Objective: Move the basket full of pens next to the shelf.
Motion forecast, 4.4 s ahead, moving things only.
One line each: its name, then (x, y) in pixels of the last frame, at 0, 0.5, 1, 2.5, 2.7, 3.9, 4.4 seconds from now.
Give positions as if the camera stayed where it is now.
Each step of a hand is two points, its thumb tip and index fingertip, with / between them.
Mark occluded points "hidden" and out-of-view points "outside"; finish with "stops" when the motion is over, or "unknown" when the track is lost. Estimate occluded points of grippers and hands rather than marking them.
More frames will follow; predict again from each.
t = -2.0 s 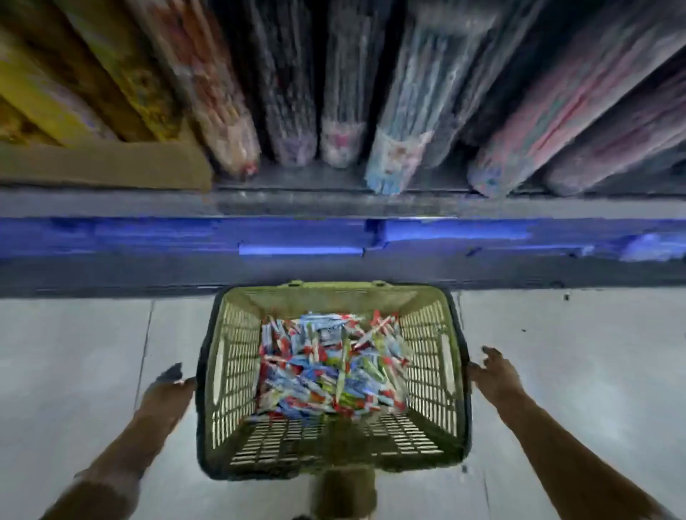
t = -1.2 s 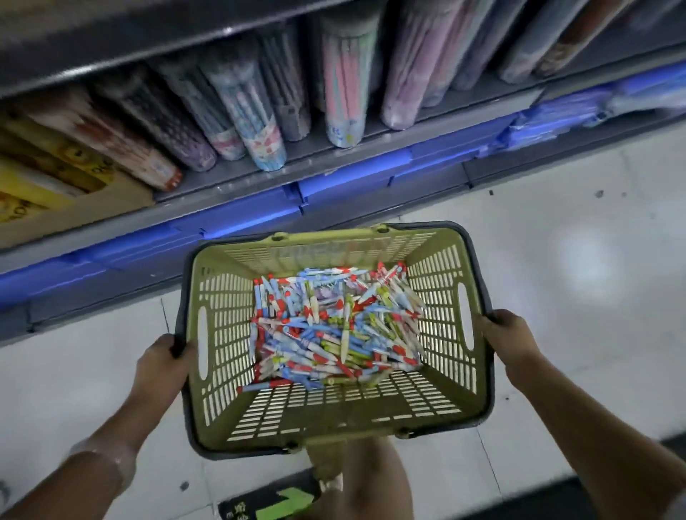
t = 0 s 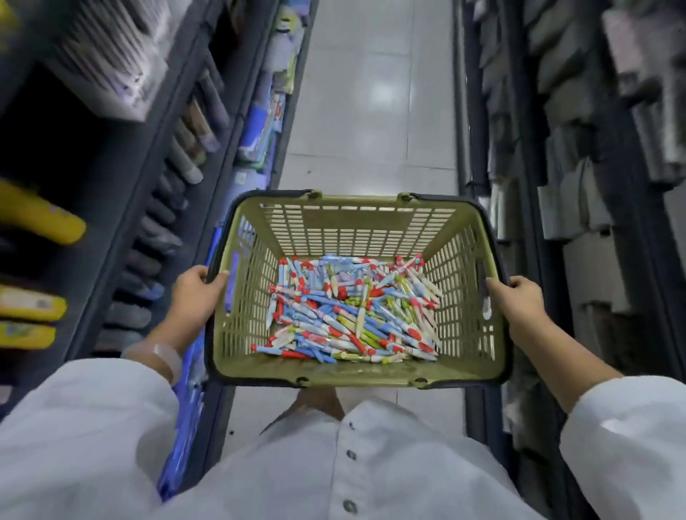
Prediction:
green basket of pens: (358, 292) (394, 59) outside outside outside outside outside
left hand: (227, 270)/(222, 283) (299, 26)/(294, 25) outside outside outside outside outside
right hand: (488, 277)/(497, 291) (494, 51)/(500, 52) outside outside outside outside outside

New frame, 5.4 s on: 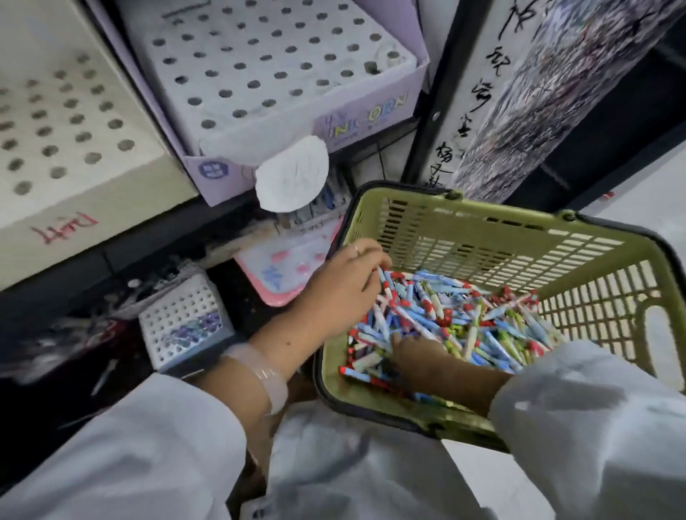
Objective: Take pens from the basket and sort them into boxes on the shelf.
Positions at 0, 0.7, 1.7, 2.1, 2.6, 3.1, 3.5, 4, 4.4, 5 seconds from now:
white eraser pen with red top: hidden (467, 188) (283, 143) (40, 225) outside outside outside outside outside outside
blue eraser pen with red grip: hidden hidden (244, 220) (5, 354) outside outside hidden outside outside hidden
white eraser pen with pink top: hidden hidden hidden (49, 421) outside outside outside outside outside outside
blue eraser pen with red grip: hidden hidden (257, 323) outside outside outside outside outside outside hidden
left hand: (375, 266)/(388, 257) (494, 303)/(472, 273) (306, 330)/(303, 355) (76, 337)/(82, 325) outside outside outside outside outside outside
right hand: (394, 368)/(394, 331) (444, 249)/(450, 241) (273, 216)/(235, 239) (79, 321)/(35, 318) outside unknown

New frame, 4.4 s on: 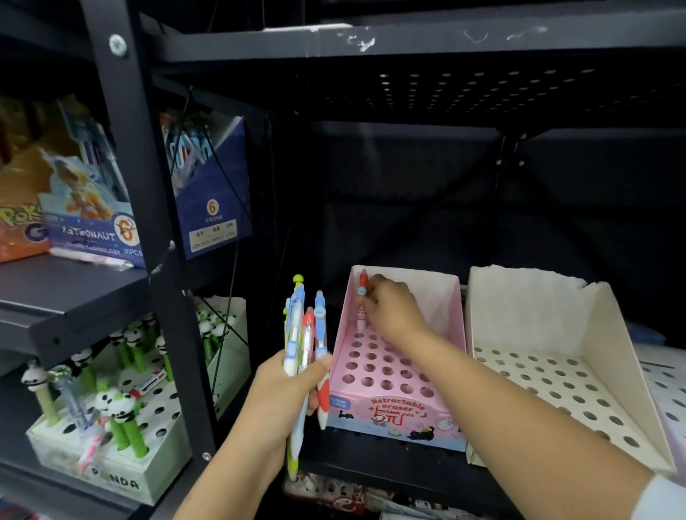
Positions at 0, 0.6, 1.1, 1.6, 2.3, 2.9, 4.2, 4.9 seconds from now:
blue eraser pen with red grip: (322, 357) (399, 273) (394, 301) stops
white eraser pen with pink top: (304, 370) (308, 346) (310, 356) (327, 357) (363, 288) (377, 303) stops
blue eraser pen with red grip: (294, 335) (296, 311) (295, 320) (304, 310) (307, 291) (312, 316) (415, 292) (409, 297)
green ball-top pen: (295, 365) (298, 342) (299, 350) (318, 328) (326, 285) (320, 310) (333, 315) (355, 291)
green ball-top pen: hidden hidden hidden hidden hidden hidden (316, 332) (333, 313)
left hand: (326, 354)/(326, 366) (321, 319)/(322, 327) (313, 328)/(321, 350) (336, 316)/(345, 339) (324, 300)/(332, 325) (325, 346)/(319, 348) (329, 351)/(333, 350) (348, 313)/(347, 338)
right hand: (360, 290)/(366, 287) (404, 243)/(405, 250) (392, 282)/(397, 280) (344, 298)/(323, 293) (383, 244)/(379, 244) (373, 283)/(376, 278) (421, 269)/(424, 271) (360, 282)/(350, 292)

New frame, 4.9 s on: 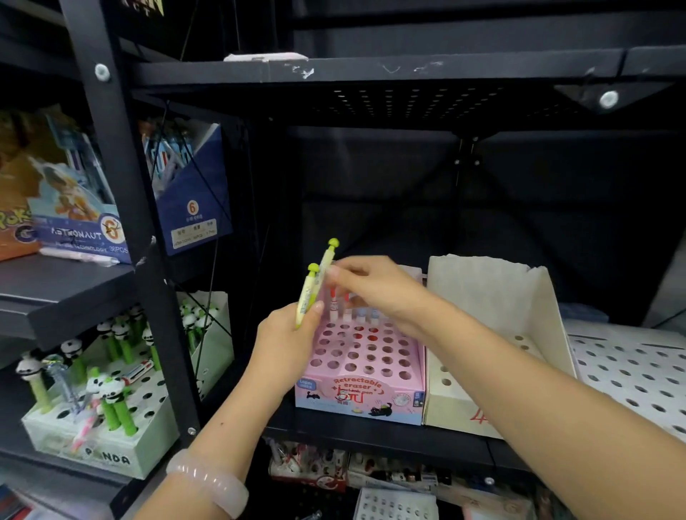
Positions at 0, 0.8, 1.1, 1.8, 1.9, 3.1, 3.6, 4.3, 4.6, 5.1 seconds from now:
green ball-top pen: (322, 279) (461, 284) (443, 297) stops
green ball-top pen: (304, 300) (394, 293) (399, 283) (475, 272) (466, 283) (458, 295) stops
left hand: (316, 298)/(317, 322) (387, 312)/(397, 307) (388, 303)/(401, 287) (428, 334)/(437, 316) (427, 335)/(436, 319) outside outside outside outside outside
right hand: (325, 270)/(317, 280) (460, 262)/(463, 270) (435, 290)/(446, 306) (475, 256)/(480, 265) (465, 266)/(471, 272) (643, 478)/(649, 503) outside outside outside outside

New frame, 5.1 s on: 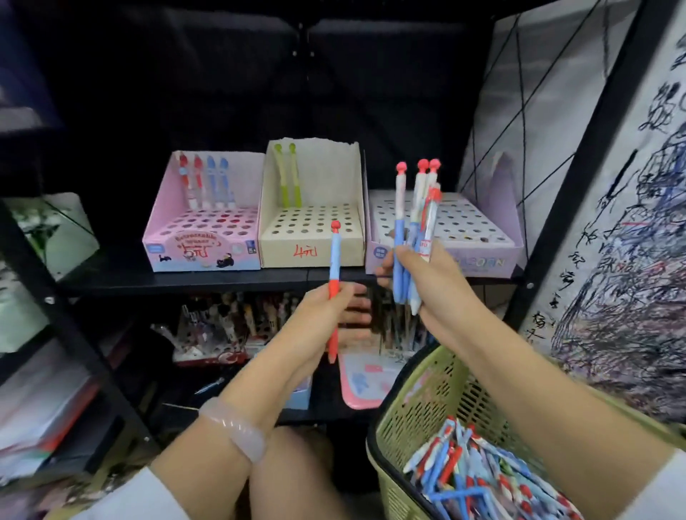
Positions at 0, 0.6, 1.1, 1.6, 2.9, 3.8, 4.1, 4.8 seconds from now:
white eraser pen with red top: (424, 247) (258, 204) (211, 235) (189, 155) hidden hidden (182, 184) (182, 184)
blue-white pen with red ball top: (399, 233) (226, 190) (81, 154) (17, 143) (88, 129) (172, 125) (160, 118) (278, 105)
blue-white pen with red ball top: (414, 227) (279, 208) (172, 194) (105, 200) (113, 208) (158, 200) (127, 194) (185, 140)
blue-white pen with red ball top: (424, 220) hidden hidden hidden hidden hidden hidden (184, 136)
red-blue pen with red ball top: (334, 289) (241, 224) (176, 212) (94, 195) (114, 205) (153, 203) (124, 201) (183, 155)
left hand: (356, 284)/(372, 290) (265, 212)/(281, 205) (196, 204)/(210, 203) (116, 192)/(130, 200) (133, 191)/(148, 202) (173, 192)/(184, 194) (144, 189)/(158, 195) (198, 156)/(203, 148)
right hand: (396, 243)/(390, 243) (266, 208)/(256, 216) (208, 196)/(202, 205) (195, 119)/(197, 127) (175, 130)/(167, 145) (220, 131)/(229, 149) (210, 124)/(219, 141) (319, 96)/(321, 116)

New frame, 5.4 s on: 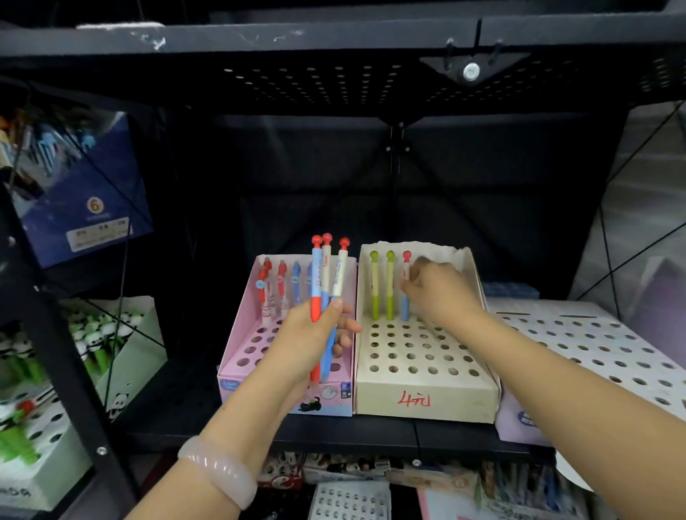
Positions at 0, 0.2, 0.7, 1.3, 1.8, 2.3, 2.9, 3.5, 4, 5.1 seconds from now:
blue-white pen with red ball top: (405, 285) (420, 291) (420, 291) (420, 291) (420, 291) hidden hidden hidden hidden hidden
blue-white pen with red ball top: (334, 306) (352, 303) (439, 262) (422, 290) stops
blue-white pen with red ball top: (326, 295) (343, 294) (338, 289) (374, 295) (412, 276) (406, 291) stops
red-blue pen with red ball top: (316, 306) (333, 305) (330, 304) (350, 304) (320, 284) (330, 287) (458, 260) (439, 288) stops
left hand: (338, 298)/(352, 310) (356, 296)/(371, 309) (345, 290)/(351, 298) (368, 300)/(382, 297) (314, 297)/(325, 303) (319, 306)/(332, 296) (374, 308)/(372, 281) (387, 309)/(395, 290) outside outside
right hand: (401, 272)/(411, 278) (366, 262)/(366, 278) (439, 244)/(447, 250) (372, 264)/(375, 289) (406, 254)/(410, 261) (392, 256)/(402, 278) (452, 230)/(464, 242) (449, 279)/(454, 286) (609, 494)/(605, 505) outside

